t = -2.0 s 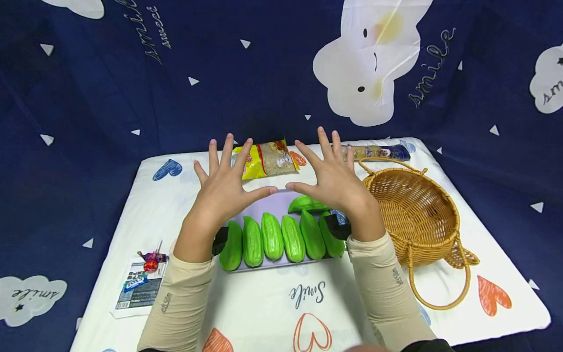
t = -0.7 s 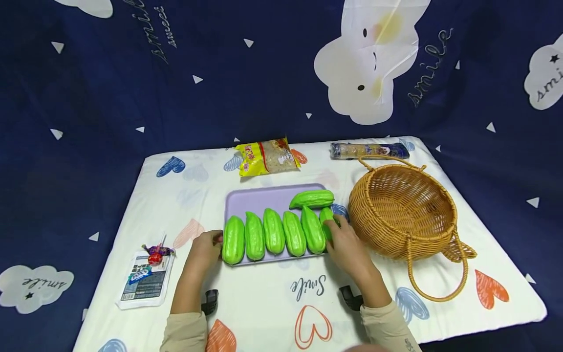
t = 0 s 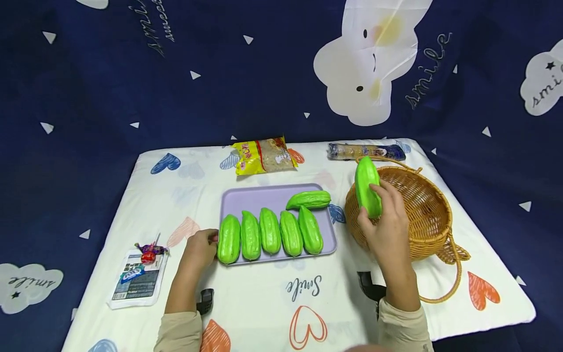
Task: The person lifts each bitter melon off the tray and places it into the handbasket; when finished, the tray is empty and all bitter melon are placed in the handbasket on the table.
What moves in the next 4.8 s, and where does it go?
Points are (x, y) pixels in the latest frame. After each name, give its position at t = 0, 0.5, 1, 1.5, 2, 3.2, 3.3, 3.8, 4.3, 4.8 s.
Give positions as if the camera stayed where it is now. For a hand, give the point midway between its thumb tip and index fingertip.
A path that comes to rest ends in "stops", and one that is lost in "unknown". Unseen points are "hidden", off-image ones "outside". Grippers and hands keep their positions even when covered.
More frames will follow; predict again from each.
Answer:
green bitter melon: (368, 187) (383, 192) (372, 205) (389, 212) (389, 212) (389, 212) (389, 212) (389, 212) (389, 212) hidden
green bitter melon: (311, 231) (311, 231) (311, 231) (311, 231) (309, 229) (372, 182) (381, 181) (380, 190) (382, 205) (386, 210)
right hand: (362, 199) (378, 199) (378, 200) (319, 227) (306, 241) (367, 201) (377, 199) (378, 202) (375, 203) (312, 218)

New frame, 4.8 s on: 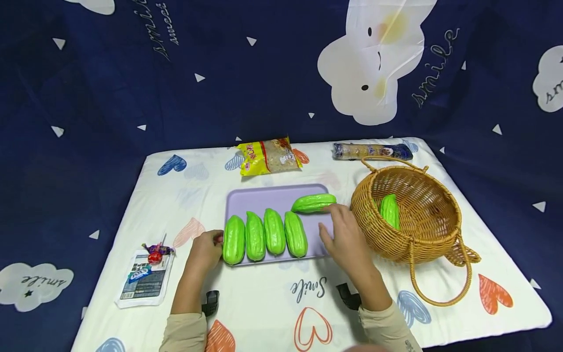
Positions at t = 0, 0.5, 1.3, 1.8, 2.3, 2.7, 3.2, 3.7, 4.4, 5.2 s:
green bitter melon: (296, 235) (294, 233) (296, 231) (349, 188) (393, 187) (387, 196) (381, 202) stops
right hand: (317, 219) (286, 241) (293, 238) (346, 203) (388, 196) (387, 198) (341, 204) (271, 240) (270, 248) (279, 241)

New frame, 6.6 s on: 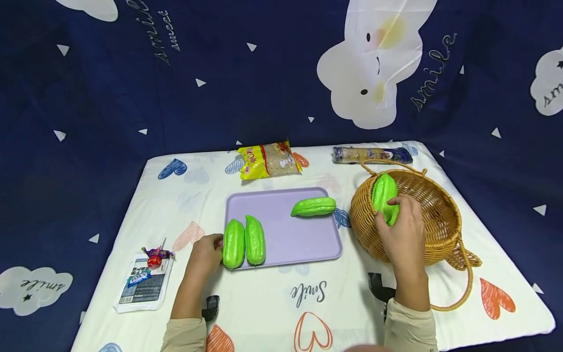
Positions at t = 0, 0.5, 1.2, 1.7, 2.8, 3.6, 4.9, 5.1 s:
green bitter melon: (254, 241) (254, 241) (252, 238) (257, 233) (397, 192) (382, 211) stops
right hand: (380, 210) (303, 218) (240, 249) (249, 245) (382, 203) (298, 223) (227, 258) (232, 254)

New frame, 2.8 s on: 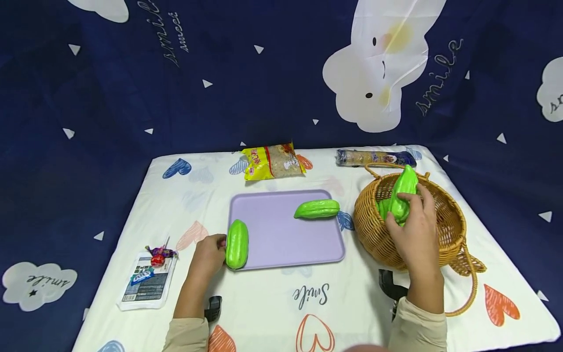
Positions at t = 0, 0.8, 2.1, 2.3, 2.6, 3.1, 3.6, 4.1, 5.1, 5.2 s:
green bitter melon: (403, 194) (390, 212) stops
green bitter melon: (237, 244) (237, 244) (242, 243) (246, 241) (272, 217) (382, 183) (409, 197) (432, 226) stops
right hand: (387, 206) (302, 224) (230, 258) (236, 254) (263, 231) (369, 198) (395, 204) (357, 200) (311, 211) (312, 212)

